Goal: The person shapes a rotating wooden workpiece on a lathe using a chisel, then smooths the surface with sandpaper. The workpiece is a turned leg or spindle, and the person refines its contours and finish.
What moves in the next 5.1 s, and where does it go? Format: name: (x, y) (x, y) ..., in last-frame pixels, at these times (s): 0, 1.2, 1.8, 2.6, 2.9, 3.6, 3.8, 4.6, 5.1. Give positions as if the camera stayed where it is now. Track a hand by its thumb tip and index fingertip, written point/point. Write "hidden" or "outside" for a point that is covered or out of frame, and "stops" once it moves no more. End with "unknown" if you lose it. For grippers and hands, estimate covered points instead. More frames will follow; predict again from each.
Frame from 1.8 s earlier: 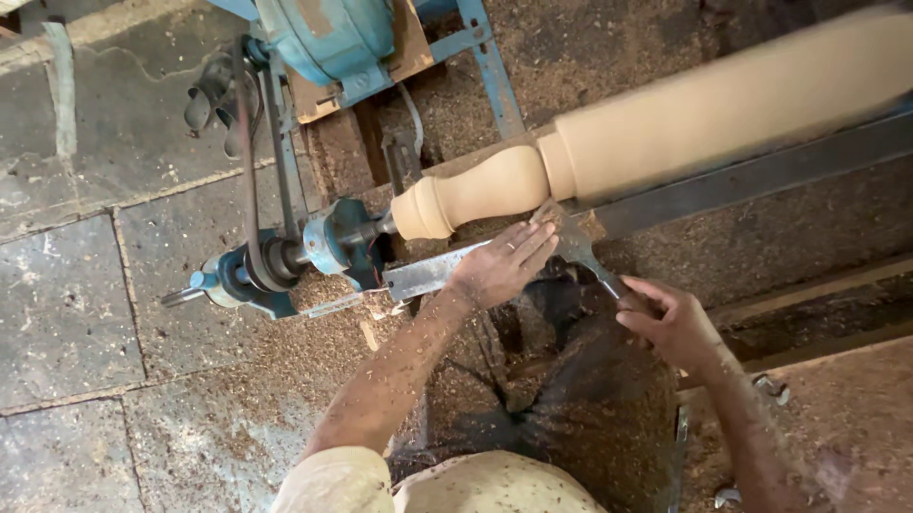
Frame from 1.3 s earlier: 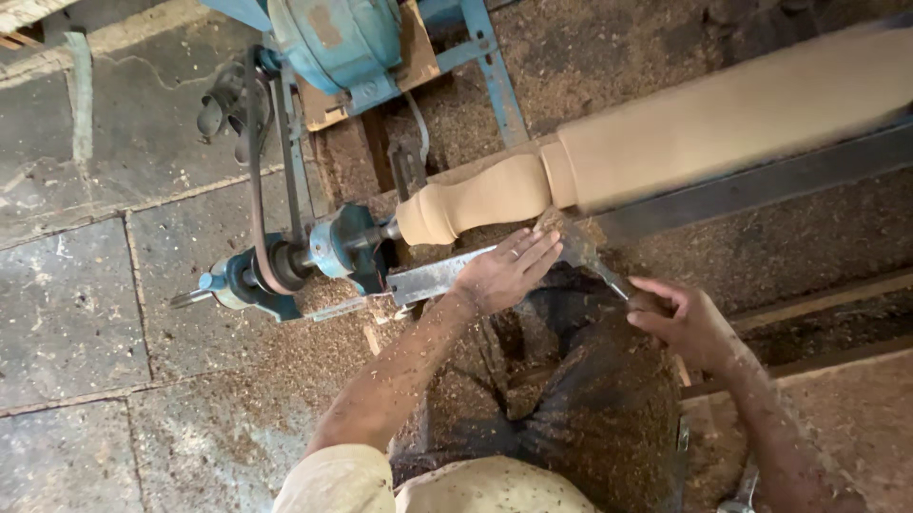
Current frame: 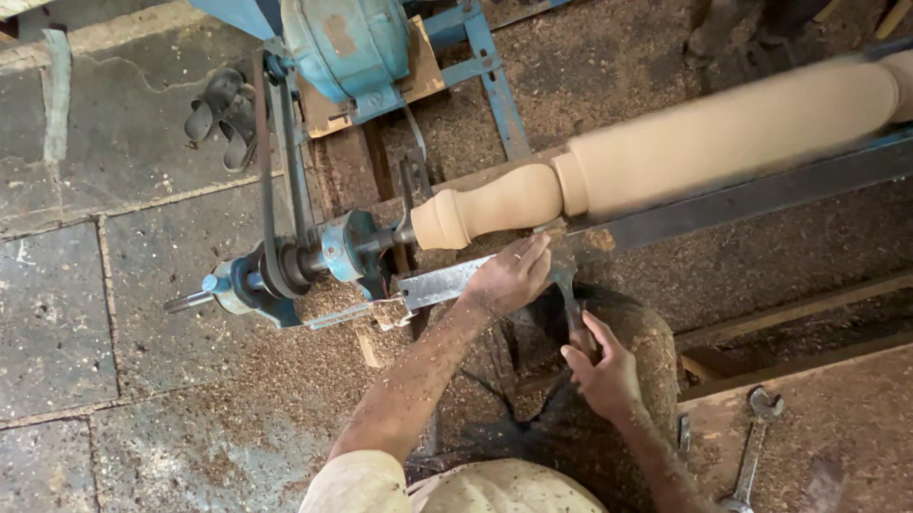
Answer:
wide flat chisel with wooden handle: (569, 302) (566, 324) (623, 269) (596, 293) (588, 298) (570, 301) (566, 302) (564, 302) (589, 293)
left hand: (546, 279)/(545, 251) (527, 322)/(527, 289) (563, 282)/(580, 251) (547, 281)/(559, 256) (538, 286)/(554, 258) (539, 276)/(542, 257) (539, 275)/(540, 257) (538, 279)/(543, 255) (543, 281)/(568, 250)
right hand: (566, 349)/(582, 312) (601, 348)/(574, 353) (654, 294)/(640, 275) (615, 323)/(608, 296) (600, 330)/(596, 305) (576, 334)/(577, 309) (572, 334)/(573, 309) (572, 332)/(572, 309) (600, 326)/(598, 303)

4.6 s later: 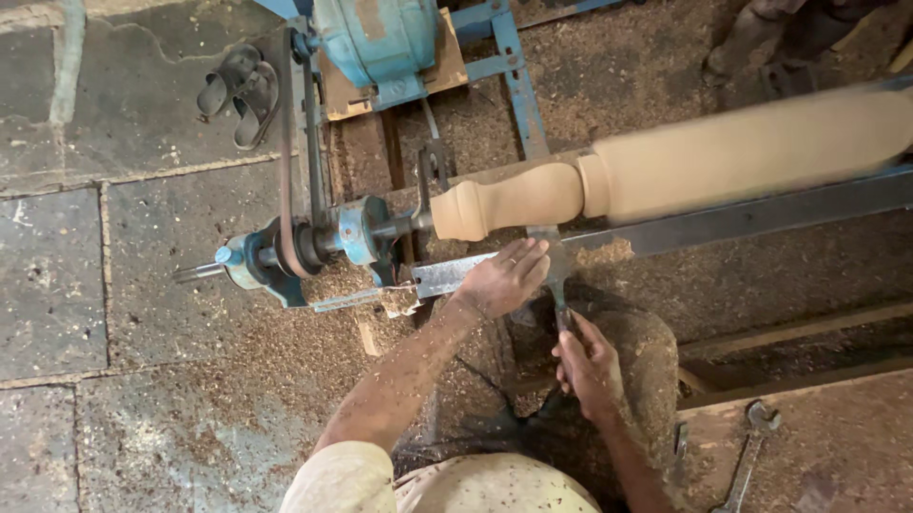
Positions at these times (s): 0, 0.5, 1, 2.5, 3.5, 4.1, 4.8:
wide flat chisel with wooden handle: (559, 304) (584, 297) (576, 297) (535, 309) (531, 301) (533, 303) (550, 304)
left hand: (534, 280)/(541, 256) (540, 282)/(567, 253) (537, 282)/(557, 252) (484, 297)/(514, 271) (487, 290)/(507, 260) (484, 290)/(507, 262) (467, 298)/(505, 280)
right hand: (565, 334)/(566, 312) (593, 330)/(591, 308) (585, 332)/(586, 309) (544, 341)/(544, 318) (540, 335)/(539, 313) (541, 335)/(543, 314) (569, 345)/(582, 311)

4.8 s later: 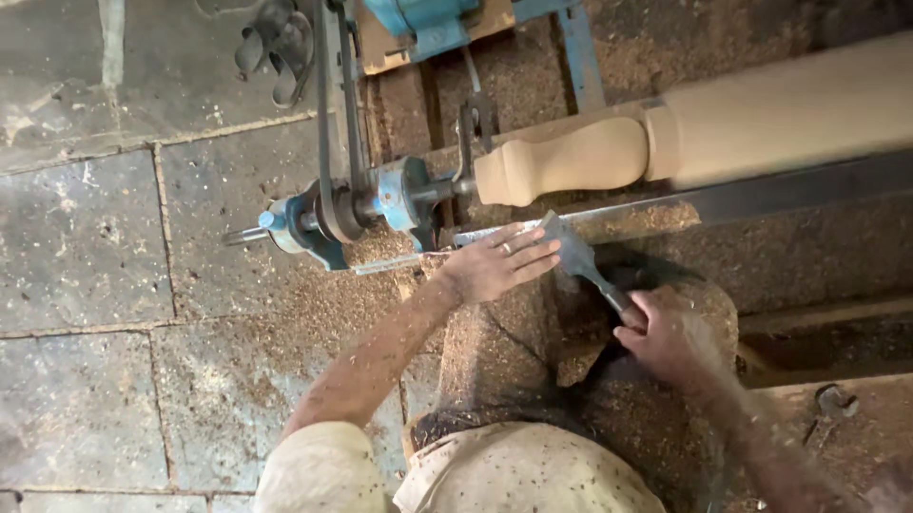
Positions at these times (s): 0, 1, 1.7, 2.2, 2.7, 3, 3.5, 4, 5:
wide flat chisel with wooden handle: (602, 285) (600, 268) (599, 270) (597, 275) (588, 284) (579, 292) (564, 303) (536, 306) (588, 286)
left hand: (512, 275)/(553, 259) (523, 270)/(548, 244) (524, 268)/(546, 246) (521, 269)/(543, 245) (535, 269)/(537, 246) (536, 271)/(532, 247) (530, 264)/(527, 244) (525, 258)/(524, 245) (524, 281)/(535, 252)
right hand: (620, 329)/(637, 293) (627, 310)/(624, 264) (631, 317)/(628, 272) (626, 321)/(626, 275) (609, 335)/(609, 291) (592, 343)/(600, 299) (565, 356)/(589, 310) (520, 356)/(555, 318) (610, 335)/(611, 286)

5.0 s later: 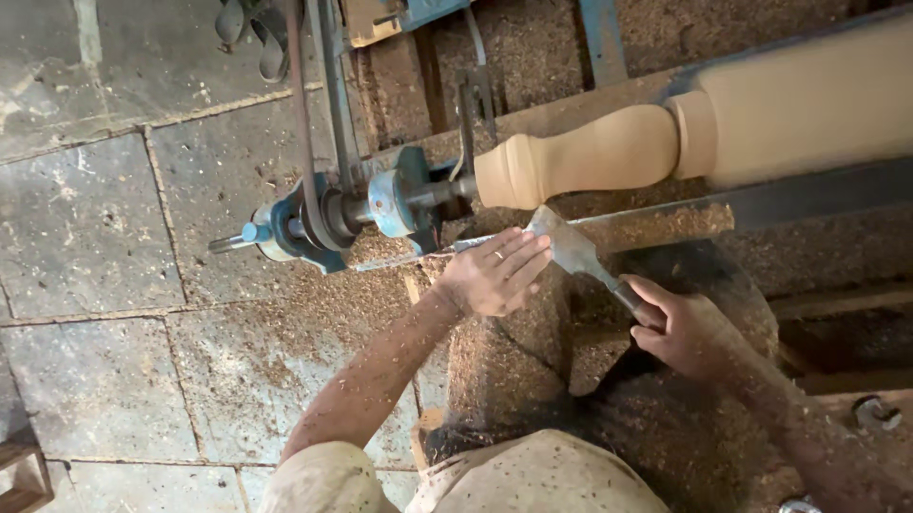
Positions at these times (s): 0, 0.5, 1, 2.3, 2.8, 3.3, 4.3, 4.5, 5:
wide flat chisel with wooden handle: (608, 281) (601, 287) (579, 306) (523, 307) (522, 302) (504, 294) stops
left hand: (536, 278)/(546, 247) (540, 276)/(544, 250) (534, 276)/(533, 250) (514, 273)/(515, 249) (506, 287)/(525, 251) (505, 267)/(525, 244) (506, 270)/(534, 237) (508, 266)/(533, 234) (509, 276)/(536, 248)
right hand: (631, 333)/(634, 276) (628, 341)/(628, 282) (587, 362)/(609, 303) (506, 361)/(537, 320) (497, 342)/(503, 324) (463, 327)/(475, 321) (462, 310)/(473, 307) stops

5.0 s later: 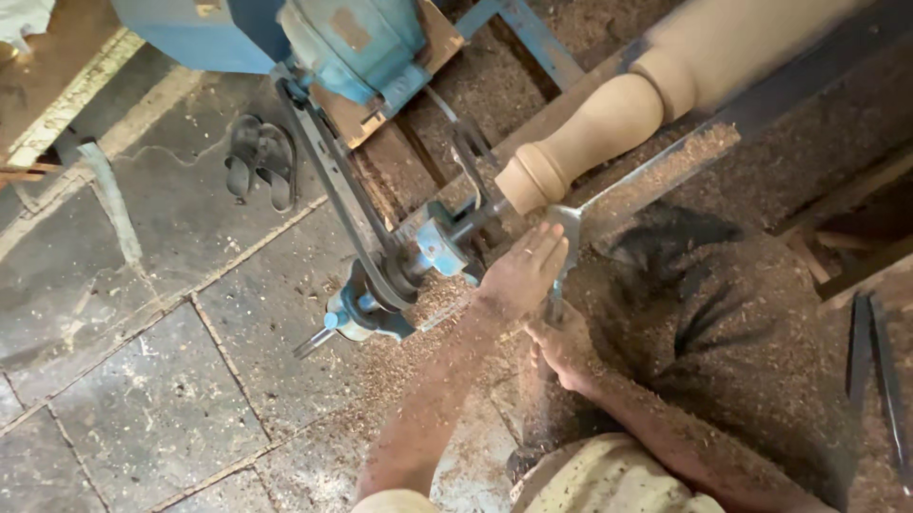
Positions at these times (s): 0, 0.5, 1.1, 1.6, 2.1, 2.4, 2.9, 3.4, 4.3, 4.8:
wide flat chisel with wooden handle: (556, 285) (558, 287) (561, 287) (576, 281) (586, 278) (597, 271) (607, 260) (615, 254) (632, 228) (626, 257)
left hand: (551, 271)/(564, 236) (549, 267)/(563, 236) (546, 265)/(562, 236) (560, 259)/(568, 230) (557, 256)/(567, 225) (562, 256)/(574, 225) (558, 257)/(572, 225) (559, 258)/(574, 223) (555, 265)/(576, 219) (554, 273)/(571, 244)
right hand: (524, 319)/(532, 316) (528, 325)/(537, 320) (537, 327)/(546, 322) (558, 326)/(569, 320) (574, 323)/(583, 312) (590, 319)/(599, 307) (610, 312)/(616, 300) (629, 305)/(631, 291) (664, 272)/(658, 258) (651, 301)/(652, 261)

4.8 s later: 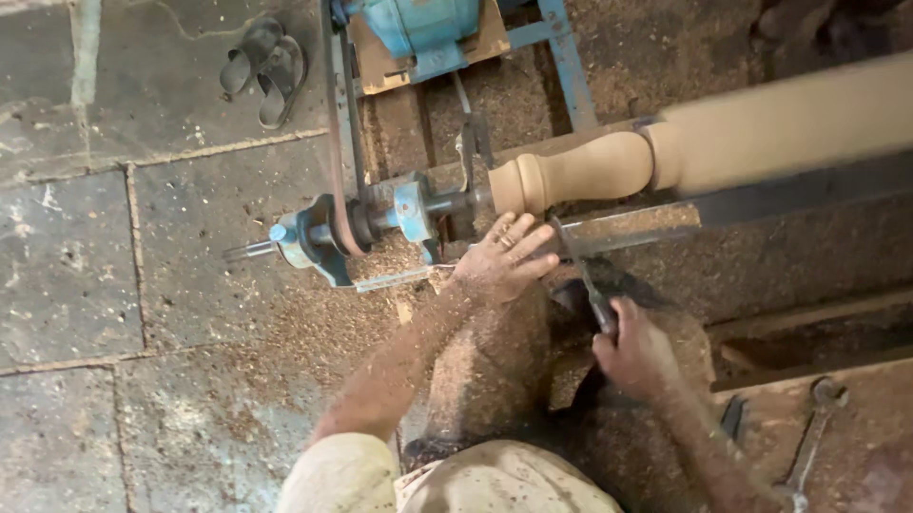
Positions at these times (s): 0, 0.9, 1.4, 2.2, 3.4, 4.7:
wide flat chisel with wooden handle: (592, 291) (525, 296) (524, 290) (626, 320) (598, 268) (683, 365)
left hand: (527, 277)/(553, 256) (502, 274)/(523, 245) (500, 273)/(523, 243) (576, 290)/(561, 240) (544, 265)/(577, 235) (515, 216)/(515, 161)
right hand: (597, 337)/(612, 302) (508, 335)/(534, 303) (506, 336)/(533, 303) (651, 364)/(598, 342) (610, 305)/(606, 276) (679, 403)/(701, 384)

